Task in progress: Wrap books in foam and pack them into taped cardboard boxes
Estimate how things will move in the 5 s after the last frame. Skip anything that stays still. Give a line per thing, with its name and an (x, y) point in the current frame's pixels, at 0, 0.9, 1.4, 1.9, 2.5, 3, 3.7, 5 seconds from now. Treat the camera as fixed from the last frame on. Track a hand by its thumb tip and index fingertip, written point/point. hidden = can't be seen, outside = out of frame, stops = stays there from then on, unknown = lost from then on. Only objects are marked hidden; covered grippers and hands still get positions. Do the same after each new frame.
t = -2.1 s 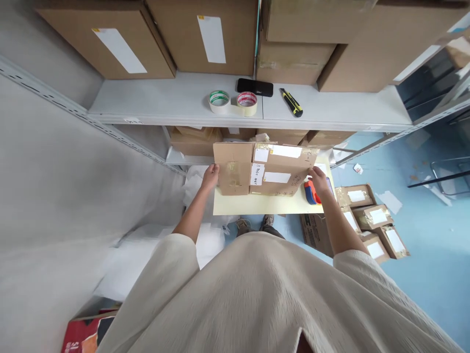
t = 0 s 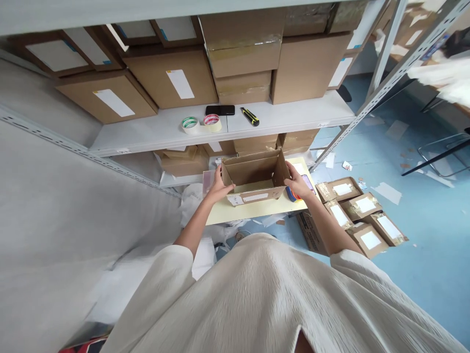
brown cardboard box with white labels: (254, 177) (254, 179) (254, 182) (253, 179) (251, 180) (249, 187) (247, 198) (256, 195)
left hand: (234, 184)/(222, 163) (238, 170)/(233, 159) (241, 181)/(239, 176) (242, 174)/(239, 169) (237, 177)/(235, 170) (236, 191)/(233, 182) (252, 202)/(250, 190) (258, 203)/(252, 189)
right hand: (284, 181)/(282, 160) (281, 170)/(283, 165) (274, 173)/(277, 163) (272, 169)/(277, 162) (268, 169)/(273, 160) (268, 174)/(271, 164) (268, 186)/(269, 174) (291, 193)/(291, 192)

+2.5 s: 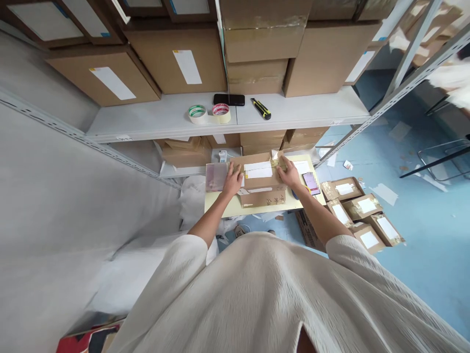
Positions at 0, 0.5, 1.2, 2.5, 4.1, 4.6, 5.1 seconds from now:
brown cardboard box with white labels: (259, 176) (257, 183) (255, 195) (263, 192) (268, 198) stops
blue and orange tape dispenser: (295, 193) (295, 193) (295, 193) (300, 185) (270, 177) (274, 181) (275, 181)
left hand: (243, 172)/(241, 165) (242, 186)/(239, 177) (258, 199)/(255, 186) (263, 200)/(258, 185) (251, 175)/(251, 175) unknown
right hand: (277, 166)/(281, 156) (276, 171)/(279, 161) (275, 183)/(276, 171) (296, 191)/(295, 190) (274, 183)/(277, 177) (279, 187)/(279, 179) (280, 187)/(281, 179)

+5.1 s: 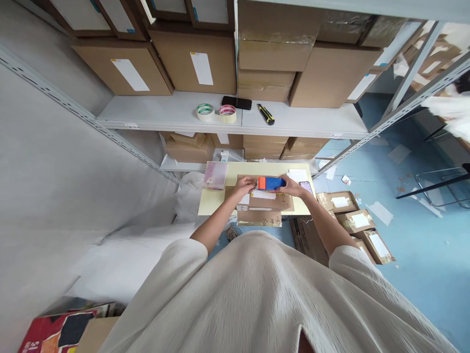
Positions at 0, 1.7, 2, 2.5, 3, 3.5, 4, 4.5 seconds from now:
brown cardboard box with white labels: (263, 199) (255, 201) (253, 201) (252, 201) (259, 199) (264, 198) stops
blue and orange tape dispenser: (271, 183) (251, 186) (250, 187) (251, 186) (280, 184) (314, 186) (332, 191) (313, 193)
right hand: (276, 190)/(277, 183) (269, 192)/(269, 186) (269, 193)/(269, 186) (267, 194)/(268, 186) (291, 193)/(290, 185) (314, 197)/(313, 188) (323, 203)/(324, 194) (311, 202)/(305, 194)

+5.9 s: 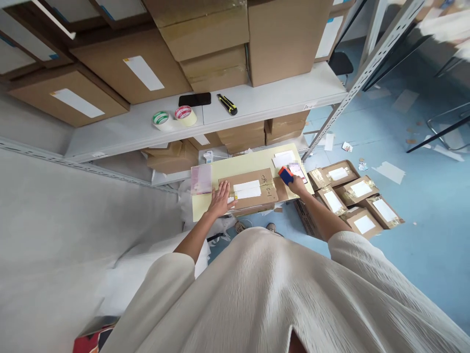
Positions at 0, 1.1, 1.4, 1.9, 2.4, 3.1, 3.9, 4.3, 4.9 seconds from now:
brown cardboard box with white labels: (247, 192) (249, 188) (244, 176) (246, 181) (244, 181) (238, 176) (238, 188) (241, 190) (243, 182)
blue and orange tape dispenser: (286, 176) (285, 188) stops
left hand: (236, 199)/(230, 182) (229, 183)/(217, 171) (220, 173)/(206, 160) (224, 193)/(219, 187) unknown
right hand: (290, 184)/(292, 179) (270, 170)/(274, 168) (270, 163)/(273, 154) (268, 181)/(270, 176) (262, 168)/(269, 162) (266, 172)/(274, 161) (268, 172)/(262, 168) (261, 191)/(251, 167) (264, 196)/(255, 166)

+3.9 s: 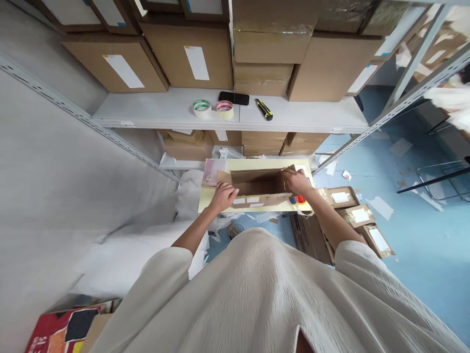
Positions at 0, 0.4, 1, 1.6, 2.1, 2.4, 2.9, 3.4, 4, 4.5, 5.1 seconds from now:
brown cardboard box with white labels: (256, 187) (256, 190) (258, 184) (259, 185) (262, 186) (262, 186) (260, 186) (260, 187) (262, 179) stops
pink foam-wrapped book: (214, 173) (214, 173) (214, 173) (214, 171) (215, 171) (217, 170) (203, 158) (252, 153) (260, 178) stops
left hand: (239, 192)/(237, 200) (240, 221)/(241, 202) (244, 207)/(245, 194) (210, 177)/(206, 174) (212, 181)/(204, 175) (214, 179)/(209, 175) (203, 171)/(195, 165) (237, 166)/(235, 156) (242, 173)/(242, 163) (236, 177)/(236, 180) (243, 182)/(242, 177)
right hand: (287, 179)/(280, 174) (275, 196)/(269, 171) (277, 201)/(271, 172) (277, 202)/(273, 173) (277, 201)/(274, 174) (277, 201)/(273, 173) (277, 202)/(272, 172) (275, 201)/(273, 170) (286, 181)/(290, 163) (282, 174)/(284, 161) (274, 166)/(289, 148)

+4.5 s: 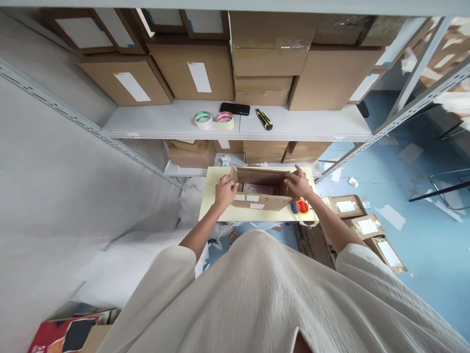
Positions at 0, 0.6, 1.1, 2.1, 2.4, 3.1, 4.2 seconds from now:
brown cardboard box with white labels: (261, 188) (261, 185) (262, 190) (243, 181) (244, 181) (245, 182) (251, 181)
blue and orange tape dispenser: (300, 207) (300, 207) (300, 207) (300, 207) (295, 197) (296, 201) (262, 170)
left hand: (236, 186)/(236, 189) (242, 192)/(243, 186) (241, 190)/(245, 177) (236, 192)/(234, 179) (236, 191)/(234, 179) (238, 190)/(236, 179) (243, 191)/(243, 179)
right hand: (282, 183)/(285, 169) (274, 175)/(290, 156) (279, 184)/(281, 178) (264, 183)/(266, 173) (287, 199)/(291, 199) (295, 205)/(297, 207) (264, 183)/(270, 172)

